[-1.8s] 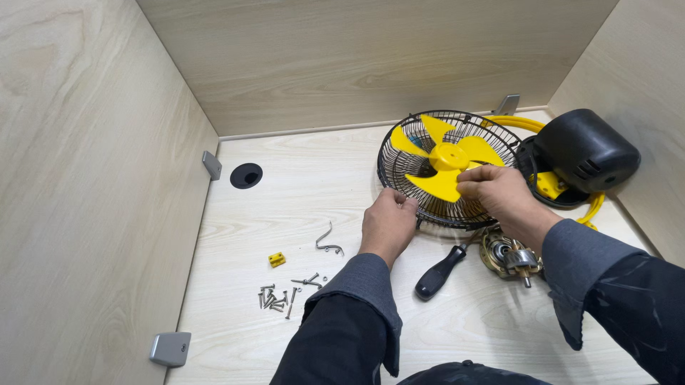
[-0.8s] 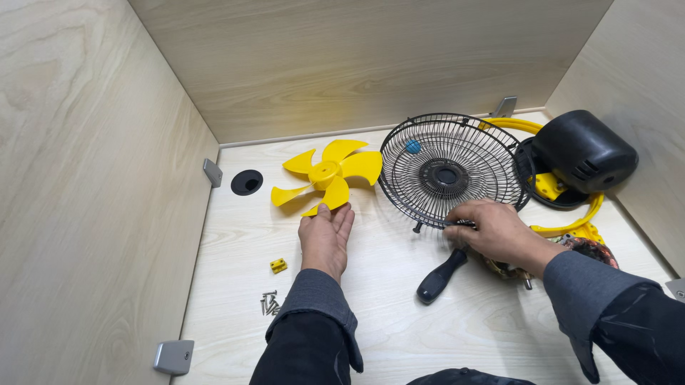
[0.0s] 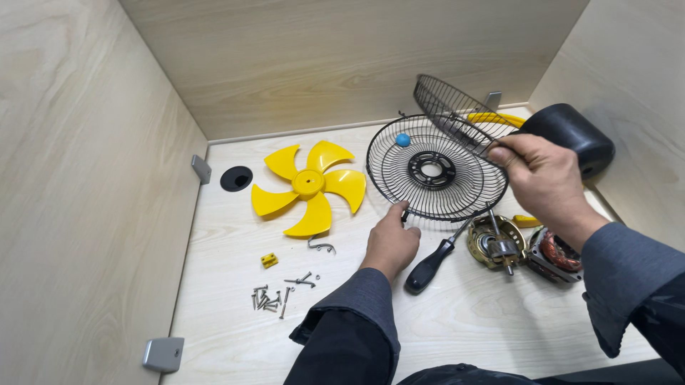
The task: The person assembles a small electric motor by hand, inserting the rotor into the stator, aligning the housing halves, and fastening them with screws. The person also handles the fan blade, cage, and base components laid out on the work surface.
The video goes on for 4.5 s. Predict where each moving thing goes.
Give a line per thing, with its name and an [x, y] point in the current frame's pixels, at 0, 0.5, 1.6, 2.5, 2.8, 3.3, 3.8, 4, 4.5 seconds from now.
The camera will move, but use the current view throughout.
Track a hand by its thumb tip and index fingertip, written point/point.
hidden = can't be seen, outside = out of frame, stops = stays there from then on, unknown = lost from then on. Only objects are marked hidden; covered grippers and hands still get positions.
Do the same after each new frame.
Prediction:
black wire fan guard with solid hub: [460, 118] [459, 165] [452, 171] stops
copper-wound motor stator: [555, 255] [555, 255] [564, 253] [512, 241] [464, 255] [448, 269] [424, 268] [392, 277] [374, 275]
pale brass motor housing half: [546, 268] hidden [545, 259] [452, 233] [374, 241] [404, 255] [381, 252] [358, 248] [344, 248]
left hand: [415, 232]/[403, 204] [418, 207]/[400, 192] [420, 240]/[419, 232] [450, 234]/[440, 223] [372, 241]/[366, 241] [394, 258]/[394, 256] [366, 255]/[365, 253] [340, 253]/[334, 247] [331, 258]/[320, 248]
right hand: [494, 151]/[493, 145] [461, 210]/[459, 200] [548, 273]/[566, 226] [514, 213]/[502, 202] [473, 219]/[464, 217] [460, 239]/[458, 224] [423, 260]/[437, 223] [395, 279]/[408, 228] [384, 274]/[394, 225]

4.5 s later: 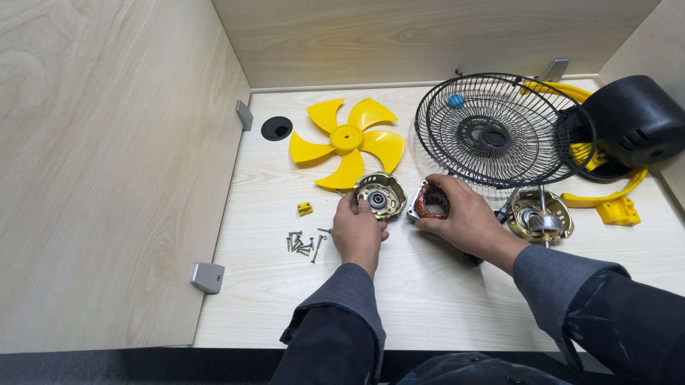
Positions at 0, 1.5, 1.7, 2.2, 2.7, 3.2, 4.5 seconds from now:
copper-wound motor stator: [430, 204] [472, 192] stops
golden brass motor housing half: [537, 215] [539, 205] [510, 181] [436, 175] [437, 165] [440, 163] [430, 156]
steel rotor with shaft: [544, 222] [574, 217] [541, 202] [484, 177] [462, 179] [465, 175] [457, 168]
black-handled screwdriver: [474, 257] [474, 257] [474, 257] [474, 257] [474, 257] [559, 214] [593, 236]
left hand: [366, 204]/[354, 195] [504, 190]/[495, 188] [511, 181]/[501, 186] [447, 169]/[430, 175] [446, 169]/[428, 165] [450, 167]/[435, 164] [441, 161]/[423, 155]
right hand: [417, 226]/[432, 179] [529, 234]/[546, 237] [501, 217]/[518, 204] [466, 186]/[477, 170] [482, 188]/[481, 185] [547, 225]/[549, 218] [497, 166]/[499, 168]

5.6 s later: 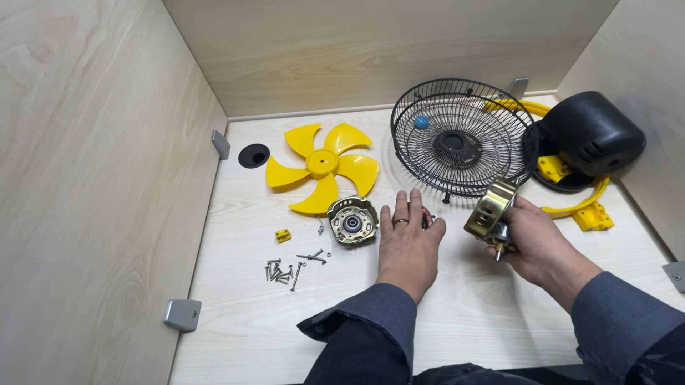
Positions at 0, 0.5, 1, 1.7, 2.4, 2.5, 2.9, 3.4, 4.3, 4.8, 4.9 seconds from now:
copper-wound motor stator: [424, 219] [398, 201] [383, 210] [383, 210] [383, 210] [383, 210] [383, 210] [383, 210] [378, 207] [407, 185] [410, 191]
golden brass motor housing half: [490, 209] [457, 205] [443, 230] [430, 235] [430, 235] [430, 235] [430, 231] [434, 235] [388, 266] [395, 248] [395, 239]
steel rotor with shaft: [501, 234] [483, 230] [476, 249] [484, 258] [482, 243] [483, 243] [480, 239] [488, 255] stops
left hand: [426, 242]/[437, 222] [409, 224]/[411, 188] [433, 263]/[413, 236] [404, 262]/[394, 246] [392, 253]/[391, 244] [394, 254]/[393, 244] [415, 255]/[406, 244] [426, 244]/[416, 252] [374, 268]/[370, 272] [383, 255]/[371, 252] [383, 247]/[371, 242]
right hand: [502, 205]/[488, 196] [470, 204]/[462, 205] [461, 227]/[459, 232] [474, 237]/[475, 236] [465, 245]/[480, 229] [465, 246]/[481, 229] [463, 250]/[474, 220] [449, 260]/[451, 252] [372, 232]/[378, 210] [419, 163]/[412, 179] [426, 169]/[417, 181]

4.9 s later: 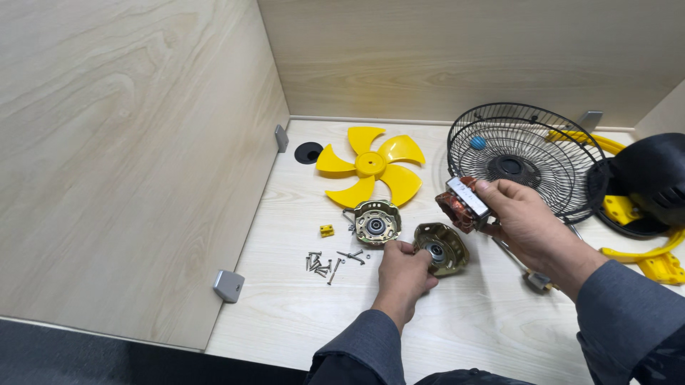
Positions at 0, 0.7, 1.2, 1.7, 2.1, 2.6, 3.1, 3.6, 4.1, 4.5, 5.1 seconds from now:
copper-wound motor stator: [463, 204] [466, 217] [470, 204] [472, 200] [474, 204] [476, 206] [477, 208] [479, 215] [476, 219] [500, 211] [510, 209]
golden brass motor housing half: [441, 249] [444, 218] [448, 204] [451, 202] [451, 203] [447, 205] [447, 208] [450, 214] [445, 221] [442, 235] [453, 227]
left hand: [428, 256]/[415, 249] [453, 224]/[431, 215] [461, 219]/[441, 203] [470, 219]/[444, 203] [467, 226]/[443, 204] [463, 236]/[437, 208] [463, 241]/[438, 210] [468, 246]/[442, 217] [457, 240]/[435, 226] [439, 246]/[420, 237] [452, 241]/[436, 229]
right hand: [484, 185]/[472, 196] [484, 207]/[472, 208] [484, 204]/[490, 202] [479, 198]/[488, 189] [477, 209]/[495, 181] [468, 229]/[501, 180] [471, 232]/[505, 180] [475, 235]/[504, 187] [486, 228]/[507, 186] [519, 207]/[524, 185] [554, 188]/[504, 191]

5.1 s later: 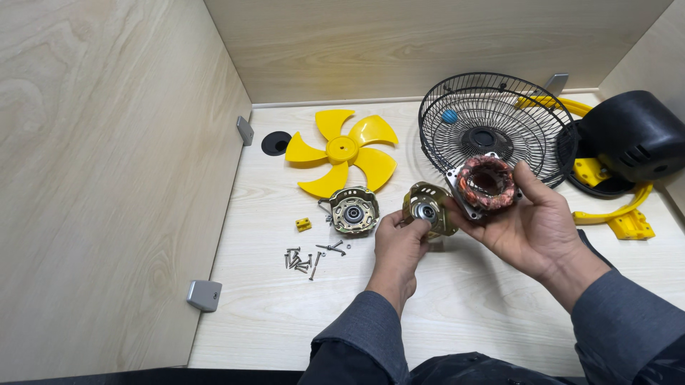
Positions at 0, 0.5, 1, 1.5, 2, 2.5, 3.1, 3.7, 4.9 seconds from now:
copper-wound motor stator: [483, 186] [465, 192] [459, 196] [464, 195] [472, 189] [471, 189] [473, 191] [452, 222] [467, 211]
golden brass motor housing half: [428, 210] [429, 195] [427, 197] [427, 195] [435, 185] [434, 186] [436, 186] [431, 209] [440, 192]
left hand: [428, 224]/[412, 213] [441, 214]/[426, 193] [440, 218]/[427, 197] [438, 216]/[428, 195] [439, 202]/[433, 183] [441, 201]/[432, 180] [448, 202]/[434, 179] [424, 224]/[430, 209] [432, 190]/[440, 198]
right hand: [524, 161]/[475, 168] [491, 161]/[457, 169] [460, 181]/[457, 182] [448, 217]/[461, 178] [464, 215]/[473, 165] [473, 212]/[476, 166] [471, 217]/[478, 167] [469, 203]/[462, 186] [486, 194]/[482, 178]

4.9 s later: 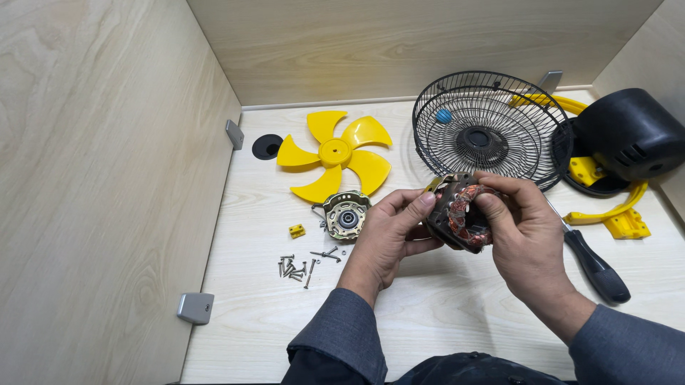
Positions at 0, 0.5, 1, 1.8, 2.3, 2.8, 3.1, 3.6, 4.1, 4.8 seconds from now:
copper-wound motor stator: [463, 215] [472, 208] [469, 212] [465, 208] [461, 205] [462, 203] [467, 203] [478, 224] [500, 227] [479, 210]
golden brass motor housing half: [436, 196] [449, 191] [452, 196] [444, 194] [439, 191] [433, 193] [431, 208] [419, 256] stops
left hand: [428, 194]/[436, 201] [428, 188]/[441, 200] [431, 195]/[438, 205] [427, 195]/[435, 198] [421, 191]/[431, 193] [422, 191]/[426, 195] [425, 195]/[430, 192] [398, 231]/[406, 235] [373, 231]/[370, 218] [363, 223]/[360, 222]
right hand: [482, 198]/[478, 181] [488, 189]/[488, 178] [486, 191]/[486, 181] [483, 190]/[479, 177] [477, 186]/[473, 173] [478, 183]/[470, 174] [488, 181]/[478, 178] [504, 204]/[492, 205] [524, 207]/[483, 204] [515, 183]/[470, 186]

